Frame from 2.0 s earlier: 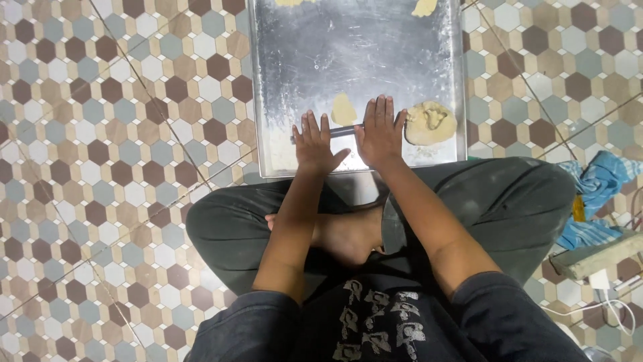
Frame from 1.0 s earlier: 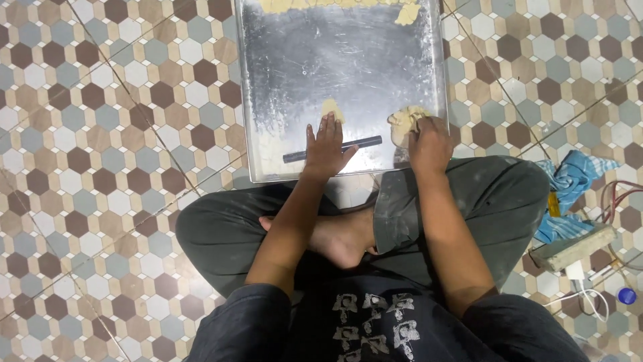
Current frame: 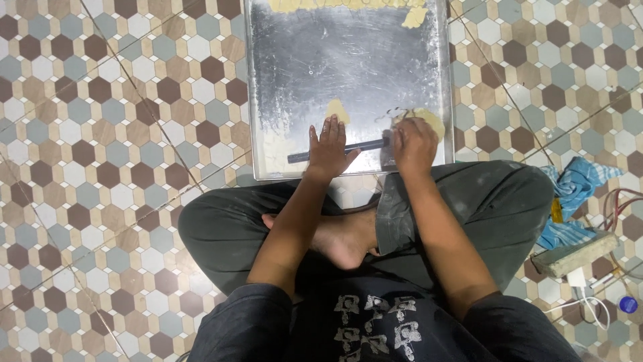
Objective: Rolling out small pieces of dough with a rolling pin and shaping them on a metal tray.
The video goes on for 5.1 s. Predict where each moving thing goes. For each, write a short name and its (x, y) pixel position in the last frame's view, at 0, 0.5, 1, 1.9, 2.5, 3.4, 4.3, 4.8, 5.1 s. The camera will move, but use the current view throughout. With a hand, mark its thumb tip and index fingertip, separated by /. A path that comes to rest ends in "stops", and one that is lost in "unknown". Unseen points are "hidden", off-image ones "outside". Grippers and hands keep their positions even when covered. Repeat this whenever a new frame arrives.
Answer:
small metal cookie cutter: (399, 116) (339, 117) stops
left hand: (358, 149)/(341, 125) (320, 151)/(302, 130) (321, 145)/(307, 122) (325, 120)/(324, 112) stops
right hand: (397, 130)/(396, 130) (344, 131)/(343, 130) (340, 130)/(340, 127) (350, 120)/(346, 107) (349, 118)/(344, 103) (347, 118)/(343, 104) (345, 119)/(343, 105) (340, 129)/(343, 106) (340, 126)/(343, 104)

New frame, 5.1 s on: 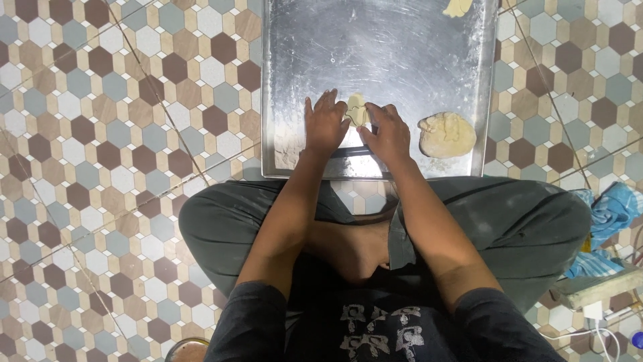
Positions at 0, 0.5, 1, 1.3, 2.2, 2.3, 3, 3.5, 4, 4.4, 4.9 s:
dark thin rolling pin: (352, 152) (352, 152) (352, 152) (354, 156) (357, 123) (356, 121) (353, 121) (351, 111) (352, 114) (352, 120) (353, 119)
left hand: (346, 120)/(345, 110) (346, 121)/(343, 111) (346, 125)/(340, 106) (337, 160)/(330, 133) (333, 130)/(326, 120) (334, 129)/(328, 113) (347, 131)/(338, 108) (347, 99)/(334, 78) (345, 105)/(330, 86) (343, 118)/(331, 97) (344, 114)/(331, 94)
right hand: (362, 131)/(368, 106) (364, 129)/(371, 106) (366, 131)/(374, 108) (381, 165)/(378, 148) (378, 132)/(378, 120) (377, 130)/(377, 118) (369, 108)/(377, 93) (367, 91)/(378, 72) (370, 97)/(383, 72) (369, 103)/(386, 83) (367, 96)/(384, 78)

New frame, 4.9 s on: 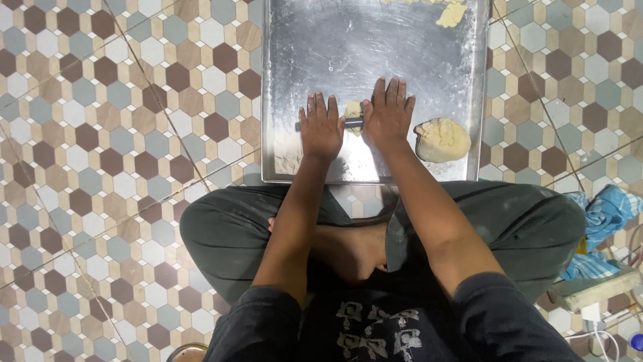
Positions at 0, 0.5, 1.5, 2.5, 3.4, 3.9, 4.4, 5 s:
left hand: (343, 117)/(331, 98) (343, 99)/(331, 81) (345, 123)/(334, 102) (341, 113)/(332, 92) (341, 98)/(328, 77) (348, 116)/(333, 93) (346, 113)/(333, 94) (343, 99)/(331, 77)
right hand: (366, 100)/(382, 82) (364, 84)/(382, 59) (370, 105)/(385, 83) (373, 104)/(389, 74) (374, 90)/(392, 61) (372, 105)/(393, 80) (374, 103)/(390, 79) (371, 87)/(391, 61)

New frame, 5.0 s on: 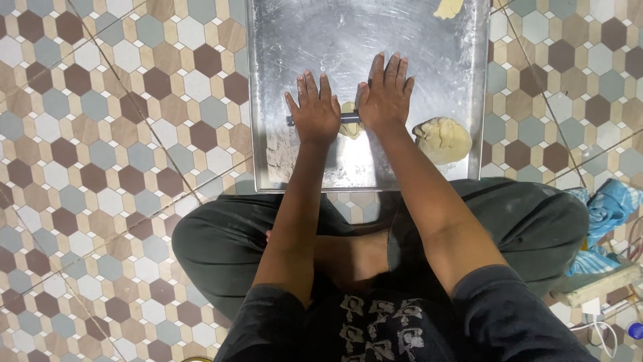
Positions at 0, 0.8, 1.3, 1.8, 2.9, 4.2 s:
left hand: (336, 98)/(322, 75) (339, 122)/(325, 103) (332, 99)/(318, 73) (338, 115)/(324, 92) (335, 98)/(322, 74) (332, 95)/(319, 70)
right hand: (365, 85)/(384, 56) (364, 113)/(384, 86) (358, 89)/(385, 55) (363, 107)/(386, 74) (363, 89)/(380, 59) (360, 83)/(380, 51)

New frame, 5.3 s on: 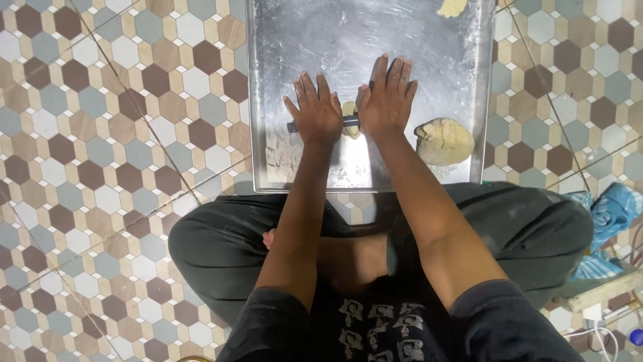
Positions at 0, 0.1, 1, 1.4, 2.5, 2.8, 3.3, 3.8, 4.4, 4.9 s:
dark thin rolling pin: (349, 121) (347, 120) (348, 129) (348, 116) (350, 169) stops
small metal cookie cutter: (351, 125) (351, 125) (351, 125) (351, 125) (351, 125) (349, 132) (321, 117) (315, 117) (307, 117) (307, 117)
left hand: (335, 93)/(320, 75) (334, 90)/(320, 73) (336, 110)/(321, 93) (335, 87)/(320, 63) (326, 136)/(316, 116) (337, 132)/(344, 129) (311, 116)/(315, 121) (301, 152)/(305, 149) (328, 133)/(341, 126) (340, 148)/(349, 133)
right hand: (366, 86)/(385, 57) (364, 83)/(385, 55) (369, 105)/(387, 79) (367, 82)/(388, 49) (387, 158)/(405, 130) (391, 149)/(405, 125) (393, 142)/(404, 120) (355, 104)/(352, 96) (358, 108)/(353, 111) (358, 107)/(353, 108)

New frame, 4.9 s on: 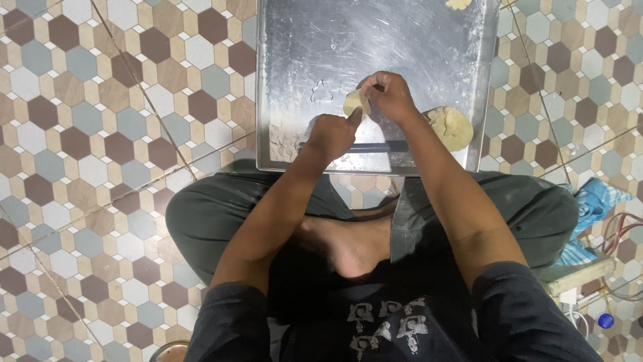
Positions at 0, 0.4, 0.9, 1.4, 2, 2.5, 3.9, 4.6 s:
small flattened dough piece: (357, 104) (358, 104) (359, 102) (358, 105) (361, 108) (360, 123) (336, 138) (294, 120)
left hand: (347, 130)/(355, 118) (349, 130)/(355, 109) (349, 131)/(355, 109) (351, 129)/(355, 110) (353, 129)/(349, 117) (345, 122)/(343, 120) (342, 143)/(339, 139) (295, 120)/(295, 120)
right hand: (368, 91)/(363, 92) (368, 89)/(363, 89) (371, 84)/(364, 86) (369, 86)/(361, 85) (372, 105)/(368, 107) (370, 124)/(364, 126) (369, 132)/(363, 125) (372, 115)/(371, 107)

